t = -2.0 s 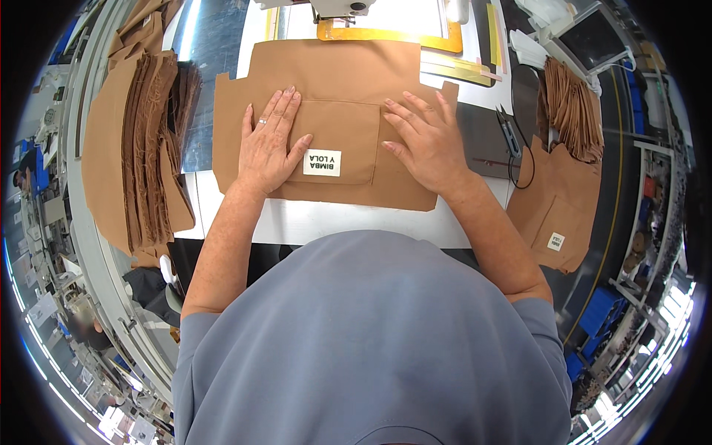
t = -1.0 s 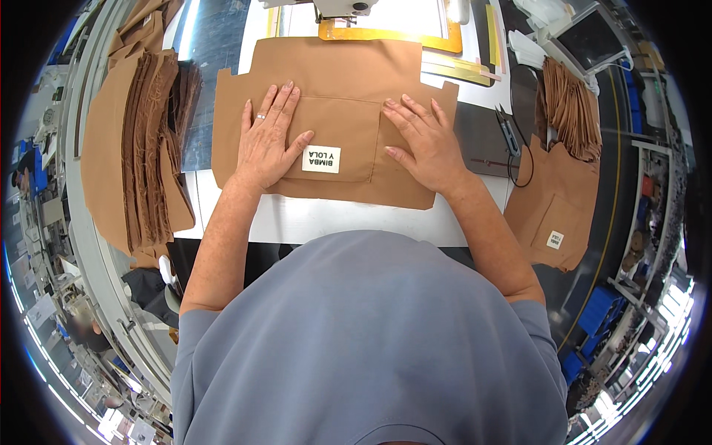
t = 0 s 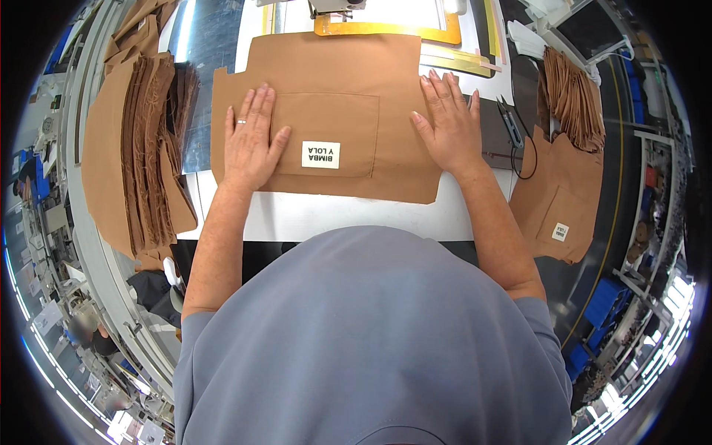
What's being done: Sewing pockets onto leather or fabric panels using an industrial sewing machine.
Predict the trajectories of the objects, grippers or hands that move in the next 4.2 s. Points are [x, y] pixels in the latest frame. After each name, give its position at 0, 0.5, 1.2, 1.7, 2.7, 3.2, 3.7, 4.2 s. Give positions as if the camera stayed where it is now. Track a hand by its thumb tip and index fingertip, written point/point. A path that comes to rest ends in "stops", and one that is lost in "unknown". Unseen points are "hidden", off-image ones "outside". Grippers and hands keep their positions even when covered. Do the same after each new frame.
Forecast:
brown fabric panel with labelled pocket: [332, 118] [331, 120] [332, 112] [296, 94] [158, 12] stops
left hand: [288, 127]/[271, 89] [233, 120]/[213, 98] [243, 117]/[215, 105] [216, 72]/[205, 76] unknown
right hand: [414, 114]/[425, 80] [413, 113]/[424, 79] [432, 113]/[445, 85] [435, 115]/[444, 87] [437, 118]/[449, 90] [424, 108]/[432, 79] [420, 104]/[429, 76] [455, 136]/[458, 116]

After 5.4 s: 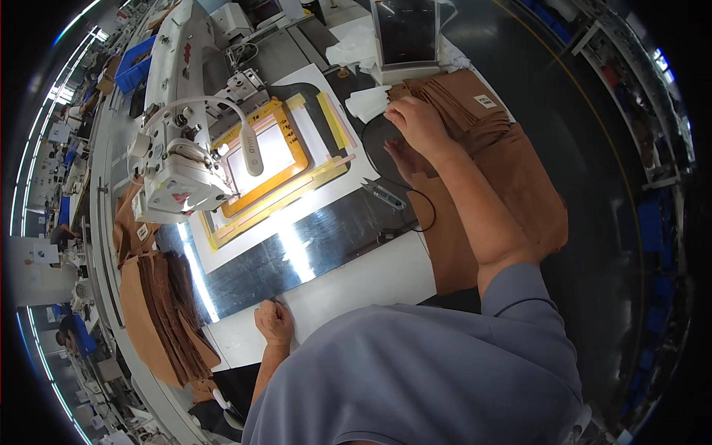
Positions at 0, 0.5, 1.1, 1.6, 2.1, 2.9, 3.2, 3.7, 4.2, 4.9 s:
white strip: hidden hidden hidden [381, 85] [314, 235] [304, 266] [315, 270] [298, 251] [267, 205] [289, 192]
left hand: [277, 306]/[278, 316] [295, 298]/[291, 302] [297, 293]/[293, 298] [297, 291]/[293, 295] [316, 253]/[311, 244] [298, 274]/[287, 258] [295, 270]/[295, 266] [271, 252]/[273, 252] [278, 245]/[261, 223] [290, 234]/[261, 205]
right hand: [388, 114]/[390, 113] [389, 87]/[392, 86] [382, 80]/[383, 79] [382, 78]/[383, 75] [312, 259]/[310, 256] [314, 268]/[307, 261] [315, 266]/[316, 262] [316, 246]/[321, 245] [291, 194]/[297, 188] [293, 229]/[282, 205]

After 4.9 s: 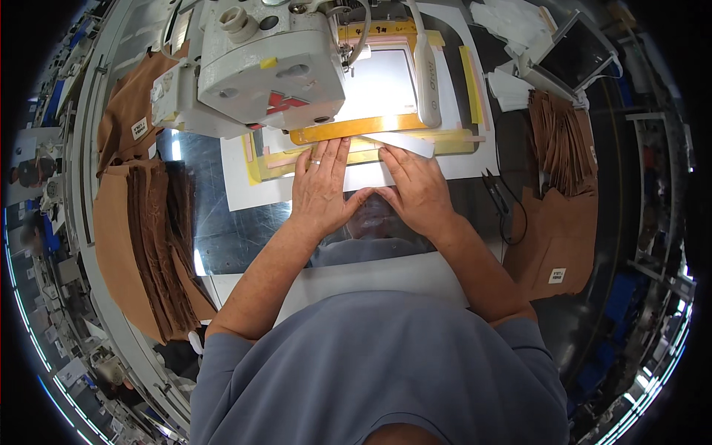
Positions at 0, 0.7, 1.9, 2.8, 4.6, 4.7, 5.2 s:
white strip: [395, 141] [387, 140] [374, 143] hidden hidden hidden hidden
plain brown fabric panel: [115, 245] [115, 245] [115, 245] [115, 245] [115, 245] [115, 245] [126, 259]
left hand: [372, 190]/[345, 139] [369, 190]/[342, 139] [363, 185]/[330, 135] [359, 184]/[329, 135] [182, 257]/[165, 248] [175, 261]/[158, 253] [131, 223]/[126, 223]
right hand: [382, 187]/[384, 155] [392, 182]/[386, 164] [395, 159]/[400, 159] [382, 180]/[394, 137] [374, 182]/[372, 152] [367, 184]/[365, 154] [390, 182]/[388, 157]

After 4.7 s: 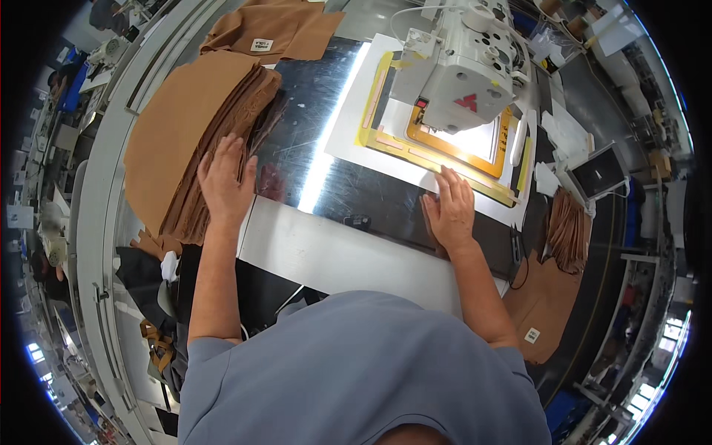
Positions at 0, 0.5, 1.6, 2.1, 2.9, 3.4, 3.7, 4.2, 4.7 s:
plain brown fabric panel: [176, 128] [182, 128] [182, 103] [265, 99] [406, 241] [397, 240] [415, 225] [423, 220] [433, 225]
thread snips with black cord: [516, 245] [516, 245] [512, 246] [534, 273] [543, 291] stops
left hand: [252, 156]/[242, 138] [221, 100]/[213, 98] [152, 102]/[162, 96] [273, 122]/[279, 110] [409, 261]/[422, 229] [358, 198]/[350, 191] [383, 159]/[376, 153] [390, 140]/[379, 139] [385, 150]/[377, 145]
right hand: [438, 200]/[449, 178] [453, 208]/[462, 190] [508, 258]/[515, 250] [529, 280]/[534, 278] [468, 243]/[486, 226] [458, 232]/[467, 234] [482, 211]/[489, 218] [495, 196]/[497, 203] [501, 199]/[501, 205]

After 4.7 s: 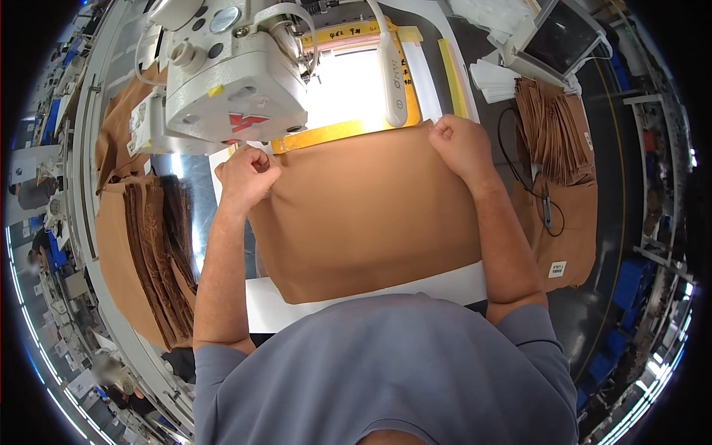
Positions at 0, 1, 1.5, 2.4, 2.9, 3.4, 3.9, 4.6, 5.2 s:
plain brown fabric panel: [369, 211] [375, 208] [365, 192] [339, 98] [344, 90] [345, 85] [349, 84] [347, 110] [350, 101]
left hand: [272, 171]/[261, 174] [275, 194]/[267, 191] [267, 174]/[258, 178] [221, 156]/[214, 146] [293, 196]/[260, 158] [289, 189]/[254, 154] [295, 188]/[261, 155] [304, 175]/[262, 148] [300, 174]/[261, 149]
right hand: [434, 133]/[438, 141] [436, 123]/[445, 130] [423, 98]/[429, 100] [425, 19]/[424, 17] [431, 159]/[439, 120] [445, 118]/[457, 88] [452, 43]/[459, 22] [450, 139]/[452, 110] [446, 138]/[450, 104]

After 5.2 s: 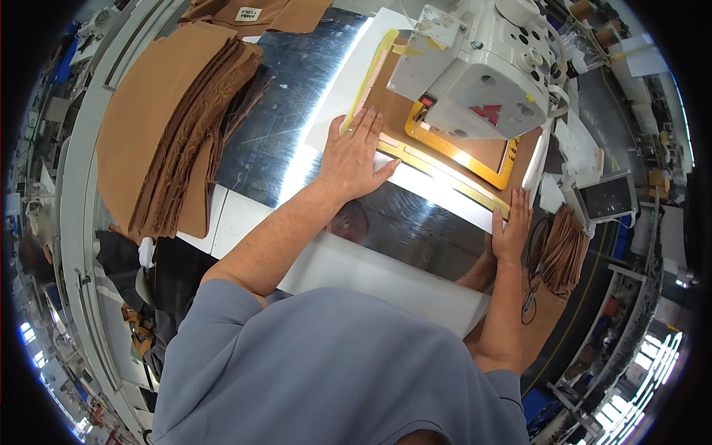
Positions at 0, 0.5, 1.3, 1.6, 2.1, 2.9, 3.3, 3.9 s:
left hand: [393, 160]/[377, 116] [377, 167]/[366, 121] [364, 160]/[364, 118] [365, 162]/[364, 119] [371, 162]/[363, 115] [368, 162]/[361, 118] [368, 161]/[361, 116] [352, 155]/[354, 115]
right hand: [497, 210]/[514, 190] [497, 213]/[509, 194] [491, 210]/[499, 195] [495, 213]/[502, 197] [501, 211]/[510, 197] [499, 211]/[511, 197] [501, 210]/[516, 196] [494, 208]/[506, 196]

